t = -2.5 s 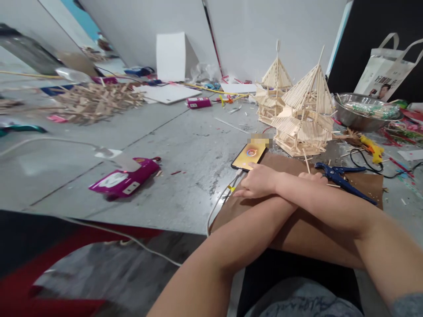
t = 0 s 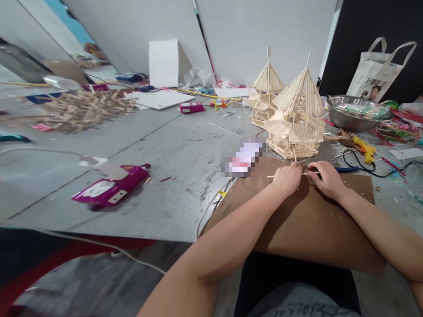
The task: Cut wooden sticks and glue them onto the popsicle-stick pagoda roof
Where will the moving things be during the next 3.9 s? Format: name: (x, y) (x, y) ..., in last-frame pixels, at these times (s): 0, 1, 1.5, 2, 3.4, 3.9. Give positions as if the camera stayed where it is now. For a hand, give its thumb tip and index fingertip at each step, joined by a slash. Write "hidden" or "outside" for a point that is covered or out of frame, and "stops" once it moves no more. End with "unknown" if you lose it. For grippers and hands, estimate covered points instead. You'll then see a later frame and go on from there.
blue cutting pliers: (316, 173) (321, 170) (336, 176) stops
long wooden stick: (291, 175) (296, 177) (299, 180) (298, 180) (331, 131) (333, 99)
short wooden stick: (295, 158) (306, 161) (311, 170) (316, 166) (311, 144) (304, 110)
left hand: (223, 176)/(224, 176) (224, 174)/(227, 174) (229, 178)/(234, 176) (225, 178)/(229, 175) (242, 150)/(239, 159) (227, 114)/(227, 127)
right hand: (233, 177)/(232, 172) (239, 173)/(234, 165) (238, 170)/(237, 167) (248, 164)/(246, 161) (239, 139)/(241, 147) (256, 103)/(256, 107)

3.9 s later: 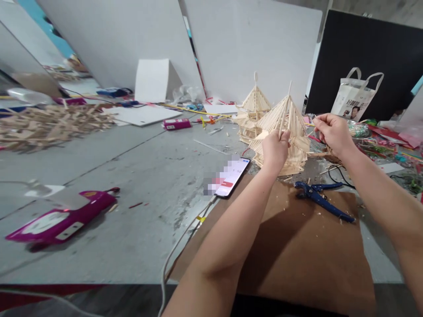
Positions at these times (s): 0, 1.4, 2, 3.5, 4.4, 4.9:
long wooden stick: (303, 126) (287, 127) (288, 126) (287, 128) (317, 131) (306, 138)
short wooden stick: (280, 134) (279, 133) (275, 138) (274, 143) (307, 146) hidden
left hand: (212, 136)/(213, 147) (212, 141)/(213, 146) (213, 141)/(215, 143) (213, 138)/(212, 142) (241, 148)/(239, 151) (235, 136)/(237, 142)
right hand: (238, 126)/(238, 130) (210, 120)/(218, 112) (211, 118)/(218, 110) (211, 116)/(218, 108) (238, 135)/(240, 140) (249, 167)/(247, 169)

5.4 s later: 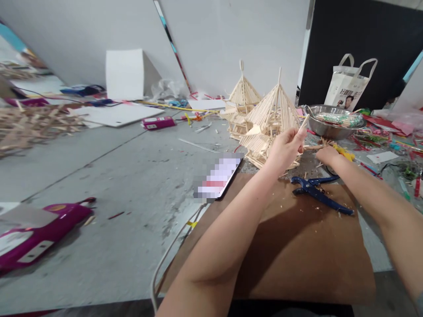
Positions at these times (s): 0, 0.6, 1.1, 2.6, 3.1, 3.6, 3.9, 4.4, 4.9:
long wooden stick: (301, 127) (301, 124) (315, 149) (280, 110) (280, 111) (281, 110) (281, 115) (316, 162) (290, 177)
short wooden stick: hidden (315, 150) (325, 157) (273, 123) (273, 123) (274, 124) (273, 128) hidden hidden
left hand: (231, 134)/(230, 145) (228, 140)/(226, 148) (232, 171)/(225, 176) (205, 133)/(208, 141) (207, 134)/(207, 141) (207, 133)/(208, 141) (205, 133)/(208, 141) (235, 172)/(230, 178) (207, 190)/(206, 193)
right hand: (244, 160)/(242, 163) (242, 152)/(241, 151) (241, 158)/(244, 156) (211, 100)/(216, 103) (209, 101)/(214, 99) (217, 102)/(220, 102) (225, 113)/(225, 112) (238, 171)/(232, 167) (224, 189)/(221, 180)

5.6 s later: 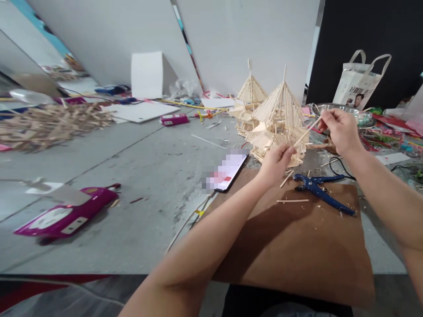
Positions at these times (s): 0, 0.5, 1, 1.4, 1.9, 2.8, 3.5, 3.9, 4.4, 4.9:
long wooden stick: (306, 133) (288, 114) (287, 114) (286, 115) (285, 116) (285, 117) (285, 117) (286, 117) (287, 117) (308, 118)
left hand: (218, 153)/(219, 160) (208, 133)/(212, 136) unknown
right hand: (245, 115)/(244, 127) (220, 110)/(224, 110) (211, 108)/(215, 107) (207, 109)/(210, 110) (207, 110)/(210, 110) (208, 111)/(210, 111) (208, 111)/(210, 111) (208, 111)/(211, 111) (212, 110)/(215, 108) (246, 203)/(251, 198)

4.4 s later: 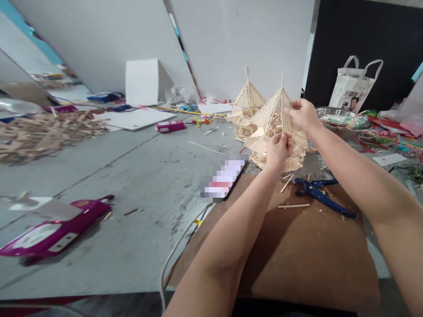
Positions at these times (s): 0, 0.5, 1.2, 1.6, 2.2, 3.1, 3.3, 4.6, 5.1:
blue cutting pliers: (317, 191) (323, 195) (335, 158) (324, 168) (317, 178) (309, 185) stops
long wooden stick: (284, 121) (305, 122) (304, 161) (305, 165) (301, 161) (309, 169) (310, 169) (314, 172) (314, 172)
left hand: (210, 138)/(215, 142) (224, 146)/(227, 154) (228, 182)/(227, 189) (228, 187)/(229, 194) (227, 181)/(225, 189) (234, 188)/(229, 199) (235, 187)/(229, 199) (228, 186)/(223, 199) (229, 187)/(223, 198)
right hand: (211, 115)/(214, 113) (247, 207)/(252, 201) (261, 179)/(257, 176) (246, 191)/(239, 186) (250, 192)/(243, 175) (247, 200)/(237, 183) (247, 199)/(237, 184) (245, 200)/(237, 183) (245, 200)/(239, 187)

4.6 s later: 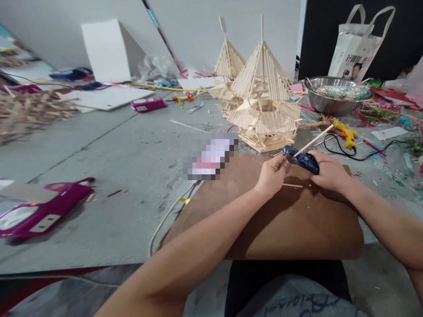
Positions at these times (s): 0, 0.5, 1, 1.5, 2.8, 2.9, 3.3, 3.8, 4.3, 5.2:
left hand: (217, 163)/(211, 176) (218, 163)/(212, 176) (220, 162)/(218, 171) (222, 163)/(217, 171) unknown

